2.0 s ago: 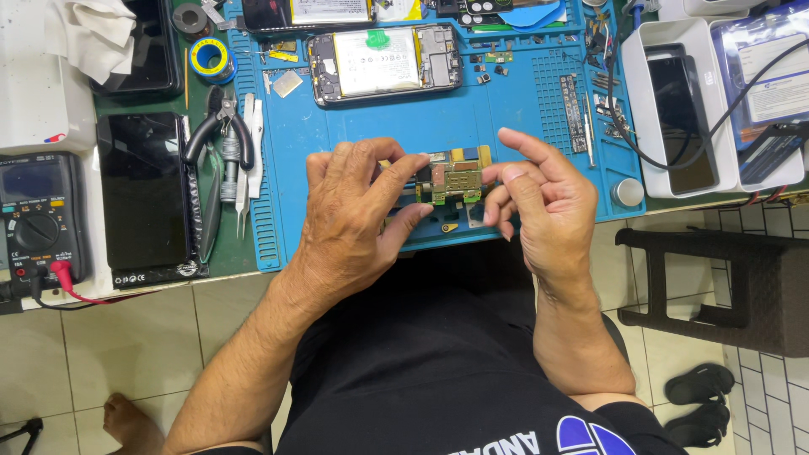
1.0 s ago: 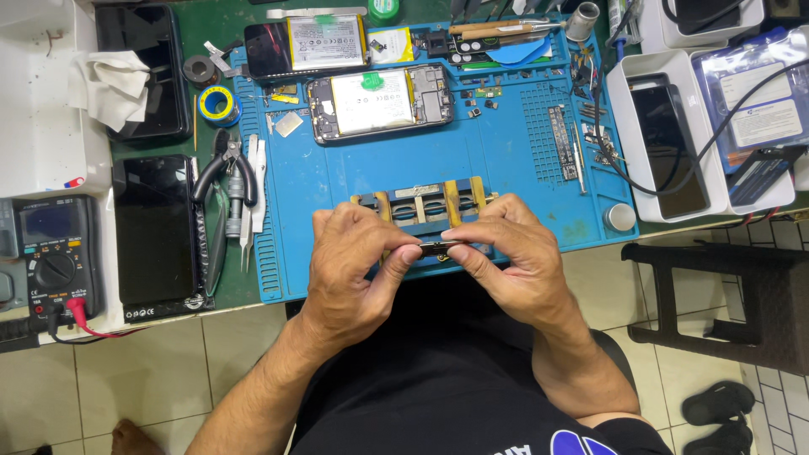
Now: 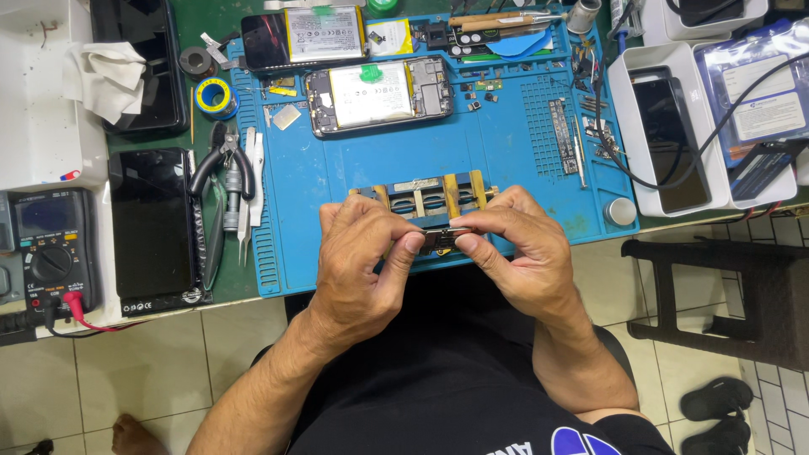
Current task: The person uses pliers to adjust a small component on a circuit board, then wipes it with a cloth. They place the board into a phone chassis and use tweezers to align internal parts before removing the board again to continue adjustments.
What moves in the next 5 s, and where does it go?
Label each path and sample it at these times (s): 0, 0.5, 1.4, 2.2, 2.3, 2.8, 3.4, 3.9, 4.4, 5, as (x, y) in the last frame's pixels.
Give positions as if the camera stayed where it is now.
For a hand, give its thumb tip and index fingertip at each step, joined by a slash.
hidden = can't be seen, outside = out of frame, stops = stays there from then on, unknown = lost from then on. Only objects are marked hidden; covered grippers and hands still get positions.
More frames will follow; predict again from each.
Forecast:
small green circuit board: (440, 235) (471, 212) (618, 168) (550, 235) (565, 230) (575, 196) (525, 196) stops
blue and yellow circuit board holder: (421, 205) (421, 205) (484, 183) (510, 195) (519, 200) (507, 171) stops
open phone chassis: (379, 95) (379, 95) (379, 95) (379, 95) (379, 95) (379, 95) (387, 91) (390, 92) (392, 88) (395, 156)
white phone battery with green tab: (370, 94) (370, 94) (370, 94) (370, 94) (370, 94) (370, 94) (390, 91) (393, 90) (393, 88) (401, 156)
left hand: (422, 233)/(420, 241) (441, 263)/(404, 178) (509, 223)/(473, 201) (463, 241)/(454, 210) (471, 254)/(470, 220) (481, 246)/(481, 213) (403, 127)/(372, 64) (401, 135)/(375, 62) (400, 131)/(372, 68) (406, 187)/(396, 122)
right hand: (459, 237)/(456, 221) (486, 217)/(482, 204) (625, 185)/(648, 160) (557, 239)/(575, 201) (572, 235)/(593, 199) (585, 202)/(619, 167) (538, 192)/(540, 149) (530, 193)/(533, 149) (533, 194)/(533, 150) (536, 191)/(546, 143)

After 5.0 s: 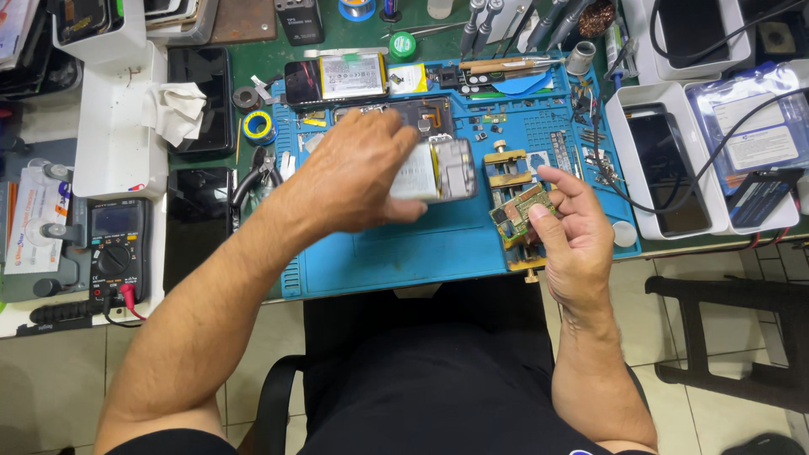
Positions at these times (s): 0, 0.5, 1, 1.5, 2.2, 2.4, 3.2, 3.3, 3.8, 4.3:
small green circuit board: (522, 214) (491, 215) (470, 233) (459, 233) (471, 223) (464, 212) (458, 218) (457, 217) (458, 217) (465, 209)
open phone chassis: (407, 173) (395, 227) stops
white phone battery with green tab: (412, 173) (394, 227) (384, 222) (372, 215) stops
left hand: (416, 201)/(409, 145) (402, 260)/(398, 205) (457, 265)/(453, 200) (452, 264)/(443, 205) (441, 266)/(422, 196) (430, 262)/(416, 202) (425, 233)/(433, 246) stops
right hand: (533, 206)/(541, 163) (505, 205)/(500, 181) (480, 221)/(481, 198) (470, 276)/(474, 199) (474, 256)/(483, 193) (469, 245)/(472, 182) (466, 251)/(463, 187) (465, 251)/(462, 187) (462, 251)/(464, 186) (469, 248)/(474, 182)

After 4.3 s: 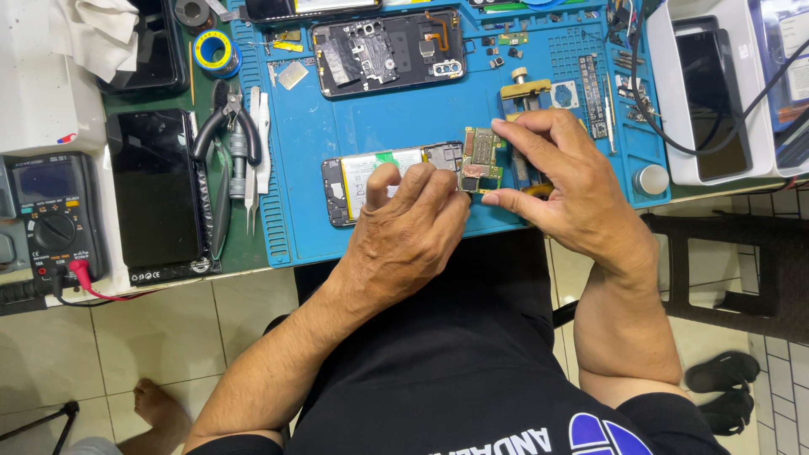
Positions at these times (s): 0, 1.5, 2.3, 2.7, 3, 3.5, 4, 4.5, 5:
small green circuit board: (482, 159) (466, 181) (471, 171) (461, 174) (458, 174) (456, 174) (453, 174) stops
left hand: (438, 194)/(449, 210) (449, 176)/(447, 203) (402, 173)/(398, 166) (398, 175)/(395, 168) stops
right hand: (484, 205)/(494, 124) (467, 224)/(481, 157) (475, 208)/(482, 148) (463, 211)/(470, 152) (460, 210)/(470, 153) (459, 211)/(469, 153) (457, 208)/(466, 152) (457, 209)/(460, 150) (456, 209)/(457, 150)

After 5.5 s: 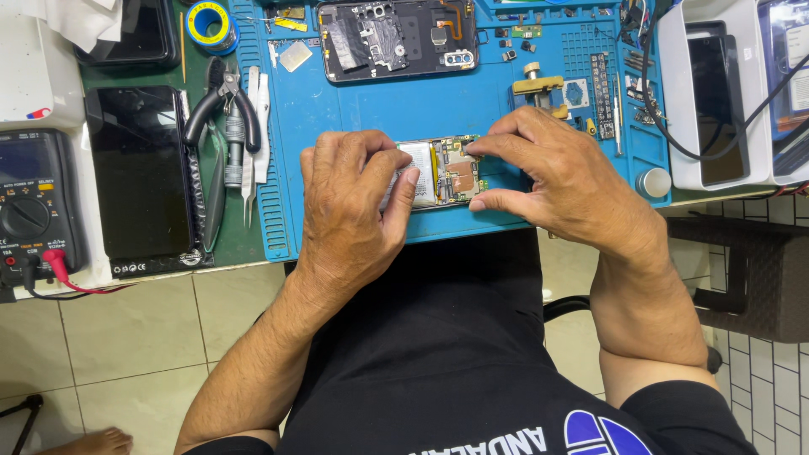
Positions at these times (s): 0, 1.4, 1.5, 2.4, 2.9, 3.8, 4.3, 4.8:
small green circuit board: (461, 171) (462, 171) (463, 172) (464, 173) (466, 172) (478, 175) (487, 176) (487, 177)
left hand: (413, 169)/(405, 165) (430, 182)/(414, 142) (430, 183)/(414, 141) (434, 139)/(432, 139) (420, 128)/(422, 149) (452, 145)/(442, 153) stops
right hand: (469, 206)/(472, 148) (470, 207)/(466, 149) (471, 207)/(467, 150) (472, 208)/(469, 153) (472, 207)/(474, 156) (476, 211)/(491, 157) stops

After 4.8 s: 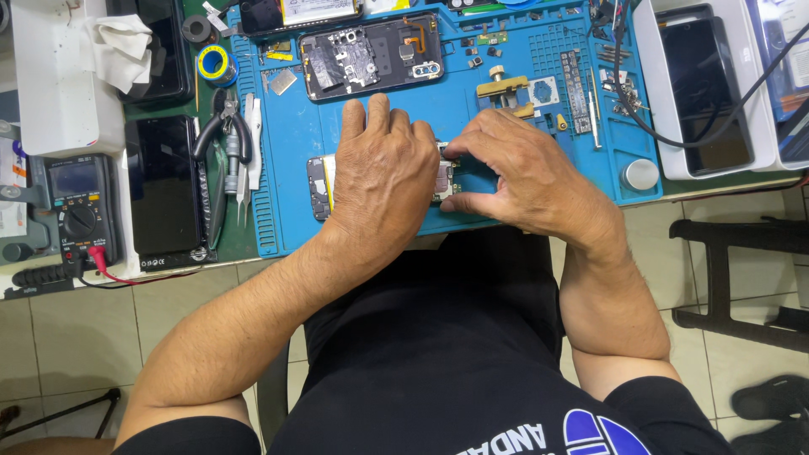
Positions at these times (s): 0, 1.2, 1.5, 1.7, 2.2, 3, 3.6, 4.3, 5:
small green circuit board: (445, 173) (434, 172) (432, 172) (432, 171) (432, 172) (431, 171) (427, 173) stops
white phone battery with green tab: (331, 178) (331, 178) (331, 178) (332, 179) (341, 180) (328, 178) (294, 167) stops
left hand: (412, 143)/(407, 158) (381, 213)/(368, 147) (366, 219)/(334, 156) (365, 218)/(335, 155) (358, 184)/(348, 163) (319, 165)/(328, 147) (388, 135)/(374, 148) (386, 132)/(376, 152) (397, 136)/(379, 148)
right hand: (438, 209)/(447, 157) (438, 206)/(446, 158) (436, 205)/(444, 157) (436, 207)/(445, 156) (434, 207)/(445, 157) (437, 203)/(439, 153) (433, 204)/(433, 159) (433, 203)/(427, 155) (427, 208)/(427, 156)

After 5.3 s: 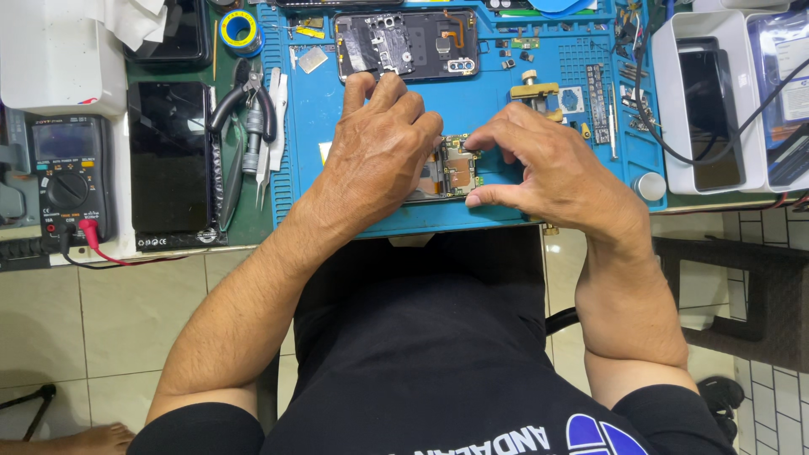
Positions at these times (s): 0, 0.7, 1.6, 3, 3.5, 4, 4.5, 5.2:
right hand: (465, 205)/(469, 152) (465, 206)/(465, 151) (465, 197)/(461, 150) (466, 191)/(459, 150) stops

